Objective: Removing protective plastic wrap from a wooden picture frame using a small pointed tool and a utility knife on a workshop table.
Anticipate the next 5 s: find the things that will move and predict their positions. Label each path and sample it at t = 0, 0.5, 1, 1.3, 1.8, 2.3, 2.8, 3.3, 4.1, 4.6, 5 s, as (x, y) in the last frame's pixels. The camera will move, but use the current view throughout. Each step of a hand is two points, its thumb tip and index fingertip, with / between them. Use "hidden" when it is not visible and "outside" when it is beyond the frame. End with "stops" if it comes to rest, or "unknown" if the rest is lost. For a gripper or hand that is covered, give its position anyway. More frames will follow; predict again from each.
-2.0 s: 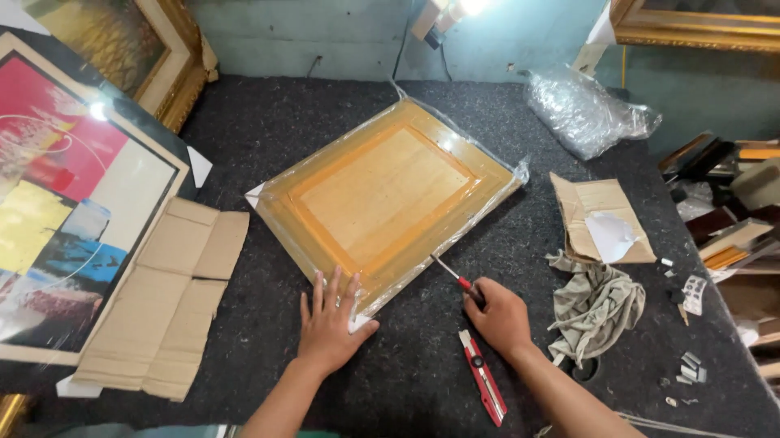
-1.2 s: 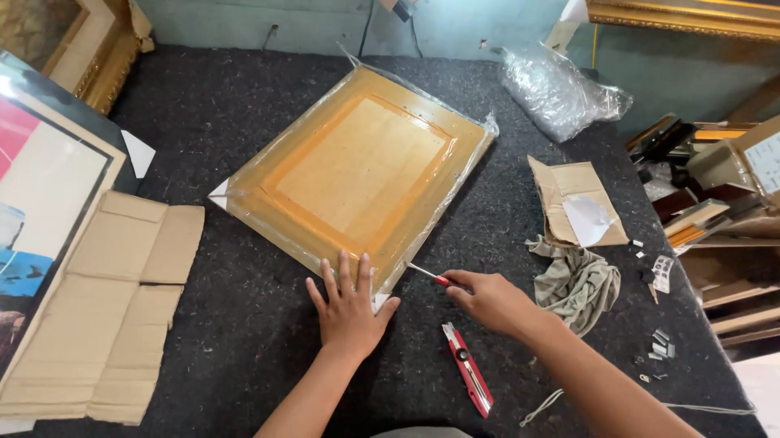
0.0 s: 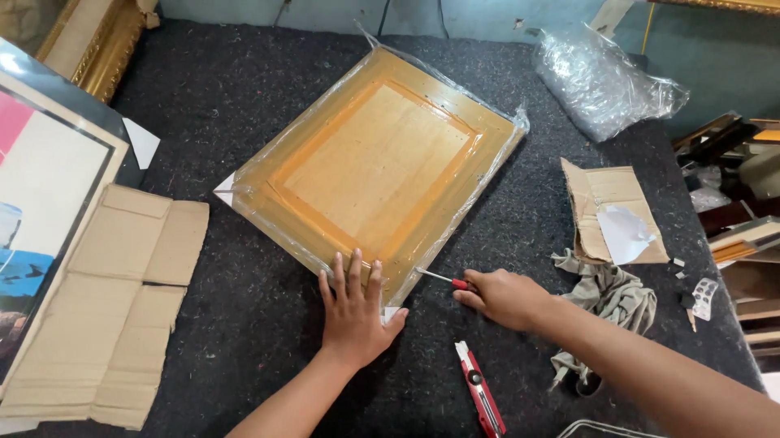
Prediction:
small red-handled screwdriver: (457, 283) (457, 280) (477, 259) (478, 261) (479, 259) (483, 259) (487, 258) stops
left hand: (405, 310)/(376, 263) (401, 314)/(374, 263) (400, 272)/(398, 265) (413, 269)/(408, 265) (409, 270)/(412, 268) (410, 263)/(406, 264) (403, 273)/(399, 269) (408, 260)/(406, 257) (412, 265)/(412, 262) (405, 273)/(404, 266) (407, 264)/(405, 258)
right hand: (455, 295)/(476, 297) (454, 283)/(466, 309) (473, 264)/(469, 284) (474, 266)/(469, 286) (476, 264)/(471, 283) (479, 263)/(472, 279) (481, 264)/(474, 279) stops

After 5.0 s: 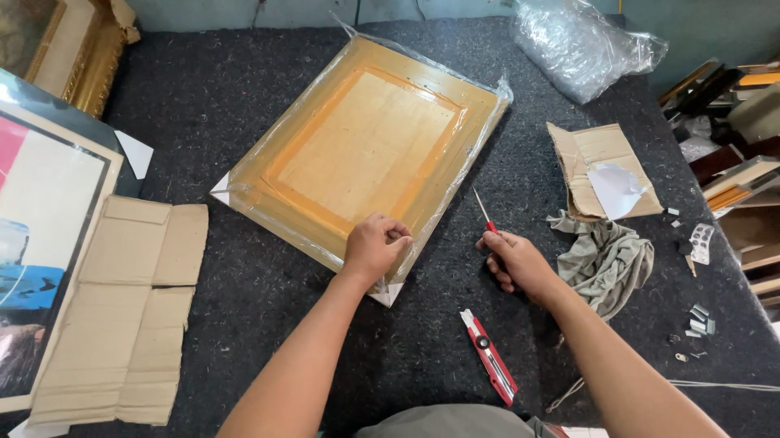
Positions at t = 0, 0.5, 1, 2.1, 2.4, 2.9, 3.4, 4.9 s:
left hand: (410, 243)/(407, 238) (417, 249)/(412, 247) (409, 244)/(407, 240) (408, 243)/(409, 238) (414, 253)/(411, 239) (422, 262)/(409, 257) (418, 263)/(408, 251) (391, 291)/(382, 277)

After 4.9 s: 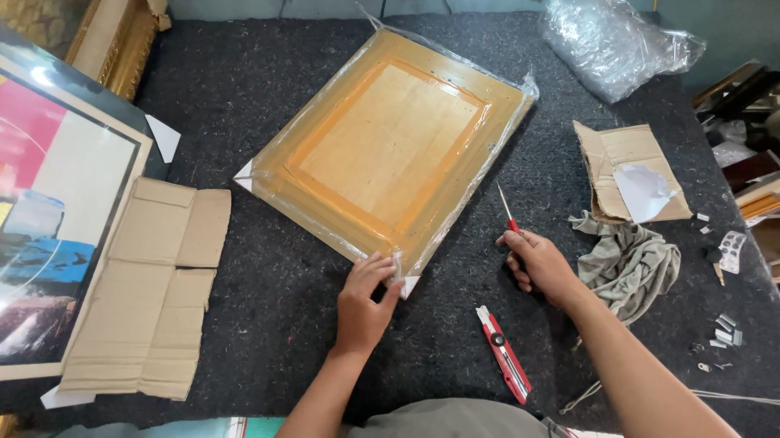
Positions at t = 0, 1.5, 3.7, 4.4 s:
small red-handled screwdriver: (512, 225) (498, 233) (627, 159) (484, 269)
left hand: (405, 281)/(397, 267) (410, 283)/(379, 240) (408, 285)/(384, 248) (433, 275)/(400, 232)
right hand: (506, 232)/(499, 243) (489, 260)/(493, 241) (620, 174)/(619, 163) (492, 280)/(481, 266)

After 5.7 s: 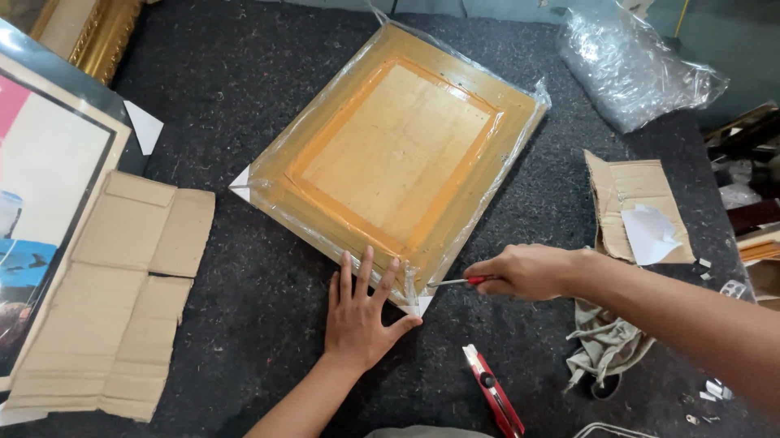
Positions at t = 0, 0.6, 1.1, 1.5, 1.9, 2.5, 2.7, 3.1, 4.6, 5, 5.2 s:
small red-handled screwdriver: (473, 281) (462, 298) (469, 298) (467, 292) (468, 289) (452, 300) (482, 291) (493, 271) stops
left hand: (422, 320)/(396, 258) (422, 322)/(394, 260) (421, 322)/(392, 261) (422, 323)/(392, 261) (421, 322)/(392, 260) (422, 322)/(391, 258) (421, 322)/(390, 259) (425, 307)/(418, 285) (419, 287)/(416, 284) (421, 277)/(419, 273) (416, 278)/(419, 278)
right hand: (479, 292)/(464, 277) (467, 302)/(472, 324) (471, 306)/(484, 307) (476, 298)/(481, 298) (468, 293)/(476, 299) (451, 302)/(478, 329) (472, 290)/(489, 321) (483, 273)/(486, 299) stops

